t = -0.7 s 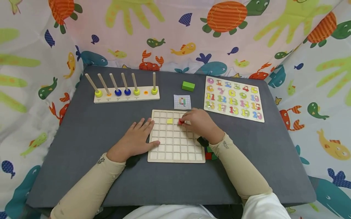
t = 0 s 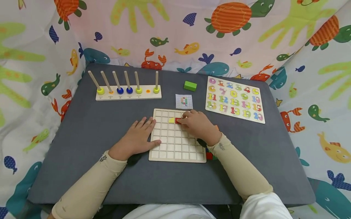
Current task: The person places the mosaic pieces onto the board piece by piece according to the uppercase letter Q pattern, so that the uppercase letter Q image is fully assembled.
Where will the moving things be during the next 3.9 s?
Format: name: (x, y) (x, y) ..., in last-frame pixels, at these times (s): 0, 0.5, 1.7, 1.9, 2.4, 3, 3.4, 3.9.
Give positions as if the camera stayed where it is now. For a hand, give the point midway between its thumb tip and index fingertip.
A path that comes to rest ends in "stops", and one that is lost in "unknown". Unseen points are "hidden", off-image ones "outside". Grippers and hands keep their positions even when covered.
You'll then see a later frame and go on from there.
yellow quarter-circle tile: (208, 143) (208, 143) (189, 122) (185, 121) stops
right hand: (181, 124) (203, 123) (192, 123) (187, 123) (185, 123) (185, 121) (194, 110) (217, 124)

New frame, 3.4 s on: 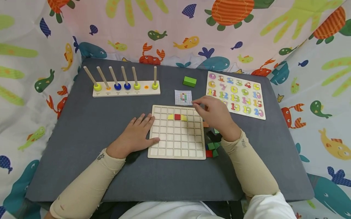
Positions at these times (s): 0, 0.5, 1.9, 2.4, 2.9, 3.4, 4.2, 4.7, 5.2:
orange square tile: hidden (214, 124) (170, 123) stops
orange square tile: (206, 124) (206, 124) (206, 124) (206, 125) (203, 128) (178, 131) (170, 130) stops
right hand: (194, 107) (217, 120) (176, 125) (206, 126) (203, 129) (180, 133) (190, 126) (215, 142) (219, 142)

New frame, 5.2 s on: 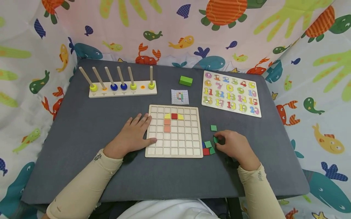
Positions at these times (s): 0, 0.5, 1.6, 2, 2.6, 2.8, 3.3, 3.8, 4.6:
green quarter-circle tile: (216, 140) (181, 136) (167, 136) stops
green square tile: (214, 128) (214, 128) (213, 128) (213, 128) (186, 124) (181, 123) stops
green square tile: (208, 144) (208, 144) (208, 144) (208, 144) (208, 144) (208, 144) (208, 144) (208, 144) (202, 126)
right hand: (216, 140) (185, 136) (199, 119) (216, 126) (190, 124) (184, 124) (193, 118) (208, 142) (201, 127)

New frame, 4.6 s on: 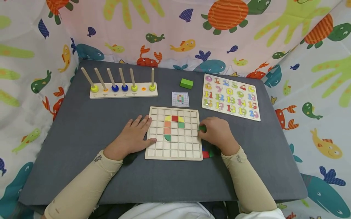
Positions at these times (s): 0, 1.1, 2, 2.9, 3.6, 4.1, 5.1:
green square tile: (202, 128) (181, 131) stops
green quarter-circle tile: (212, 154) hidden (211, 155) (184, 134) (182, 139) stops
right hand: (201, 129) (184, 138) (210, 154) (182, 137) (183, 139) (181, 140) (208, 140)

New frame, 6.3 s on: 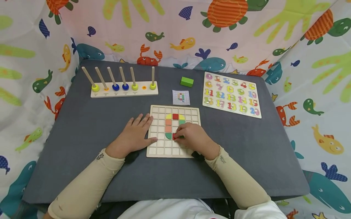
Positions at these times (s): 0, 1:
right hand: (177, 139) (205, 145)

